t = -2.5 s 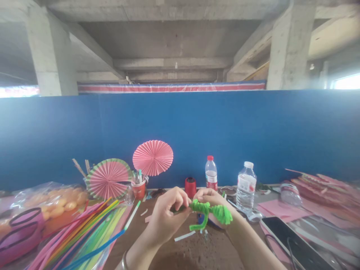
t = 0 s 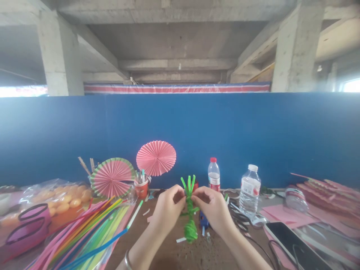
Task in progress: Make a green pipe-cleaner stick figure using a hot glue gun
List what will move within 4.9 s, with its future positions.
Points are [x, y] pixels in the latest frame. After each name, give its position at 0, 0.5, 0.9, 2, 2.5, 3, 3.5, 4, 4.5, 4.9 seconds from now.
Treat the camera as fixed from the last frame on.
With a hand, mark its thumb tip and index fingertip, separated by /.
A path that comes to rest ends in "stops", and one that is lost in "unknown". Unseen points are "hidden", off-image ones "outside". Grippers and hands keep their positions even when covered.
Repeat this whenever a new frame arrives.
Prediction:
green pipe-cleaner stick figure: [190, 208] [189, 203] [188, 200] [189, 205] [187, 203] [187, 202] [185, 199] [189, 203] [187, 206] [189, 207]
left hand: [185, 197]/[185, 200] [187, 205]/[192, 200] [188, 199]/[188, 193] [193, 200]/[193, 195] [190, 197]/[191, 192] [188, 195]/[188, 193] [185, 192]/[184, 191] [189, 199]/[188, 195] [188, 204]/[188, 207] [190, 205]/[190, 204]
right hand: [194, 197]/[192, 199] [195, 198]/[191, 197] [195, 199]/[191, 196] [194, 198]/[192, 200] [191, 199]/[191, 199] [196, 192]/[195, 193] [199, 194]/[195, 193] [188, 206]/[190, 209] [189, 210]/[189, 215] [189, 209]/[192, 217]

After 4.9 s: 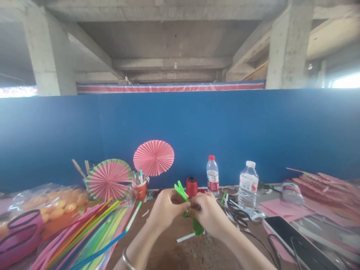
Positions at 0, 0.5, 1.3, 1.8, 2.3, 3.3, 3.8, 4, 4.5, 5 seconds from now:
green pipe-cleaner stick figure: [188, 206] [188, 207] [189, 204] [185, 202] [187, 200] [193, 191] [173, 200] [177, 214] [184, 206] [177, 224]
left hand: [189, 204]/[189, 204] [188, 203]/[188, 205] [189, 200]/[190, 198] [185, 192]/[184, 194] [188, 196]/[191, 190] [188, 199]/[184, 192] [166, 181]/[166, 178] [175, 190]/[176, 186] [161, 188]/[163, 193] [178, 222]/[180, 221]
right hand: [189, 208]/[192, 217] [189, 209]/[189, 215] [188, 206]/[194, 214] [190, 201]/[186, 196] [190, 196]/[188, 195] [199, 187]/[199, 189] [194, 202]/[191, 196] [187, 204]/[183, 203] [186, 204]/[186, 206] [182, 216]/[180, 214]

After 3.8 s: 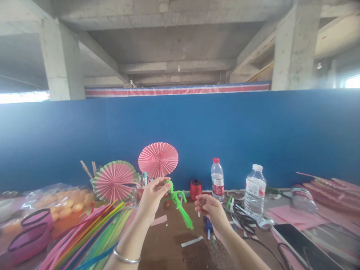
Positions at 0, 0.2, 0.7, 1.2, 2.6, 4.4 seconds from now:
green pipe-cleaner stick figure: [178, 202] [182, 217] [189, 210] [182, 228] [174, 224] [171, 225]
left hand: [172, 183]/[171, 180] [180, 193]/[181, 188] [166, 191]/[168, 196] [183, 225]/[185, 225] unknown
right hand: [199, 205]/[196, 200] [192, 207]/[187, 207] [191, 208]/[191, 209] [187, 220]/[185, 217] [185, 225]/[182, 231] unknown

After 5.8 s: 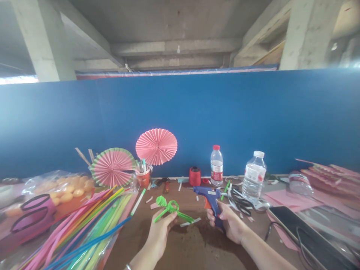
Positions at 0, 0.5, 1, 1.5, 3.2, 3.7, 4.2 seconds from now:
blue hot glue gun: [212, 201] [214, 200] [221, 204] [214, 204] [224, 206] stops
smartphone: [298, 229] [298, 229] [298, 229] [298, 229] hidden hidden [318, 197]
right hand: [221, 219]/[215, 209] [220, 214]/[216, 208] [226, 207]/[214, 206] [212, 200]/[213, 206] unknown

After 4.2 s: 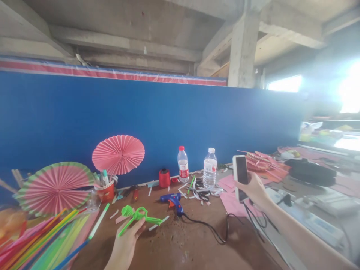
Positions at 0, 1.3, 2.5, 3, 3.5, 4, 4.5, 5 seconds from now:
green pipe-cleaner stick figure: [139, 216] [165, 232] [166, 237] [166, 237] [165, 239] [165, 237] stops
smartphone: [241, 178] [187, 229] [185, 232] stops
left hand: [144, 219]/[140, 214] [168, 237]/[174, 232] [171, 244]/[176, 233] [170, 245]/[173, 235] [171, 245]/[176, 237] [170, 246]/[175, 237] [169, 245]/[174, 240] [163, 240]/[168, 238]
right hand: [236, 181]/[242, 175] [194, 203]/[174, 222] [193, 209]/[187, 205] [183, 203]/[182, 202] [191, 209]/[184, 213] [189, 227]/[184, 208] [190, 224]/[189, 202] [191, 219]/[191, 199]

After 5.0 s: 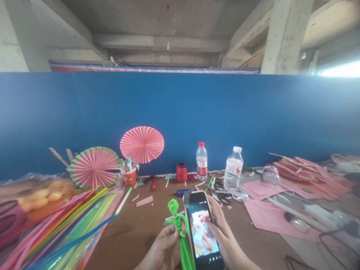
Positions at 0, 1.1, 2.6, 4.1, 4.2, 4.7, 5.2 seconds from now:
right hand: [210, 218]/[210, 196] [206, 237]/[204, 200] [218, 251]/[201, 205] [213, 238]/[203, 201] [212, 238]/[204, 201] [213, 243]/[203, 202] [213, 250]/[200, 205]

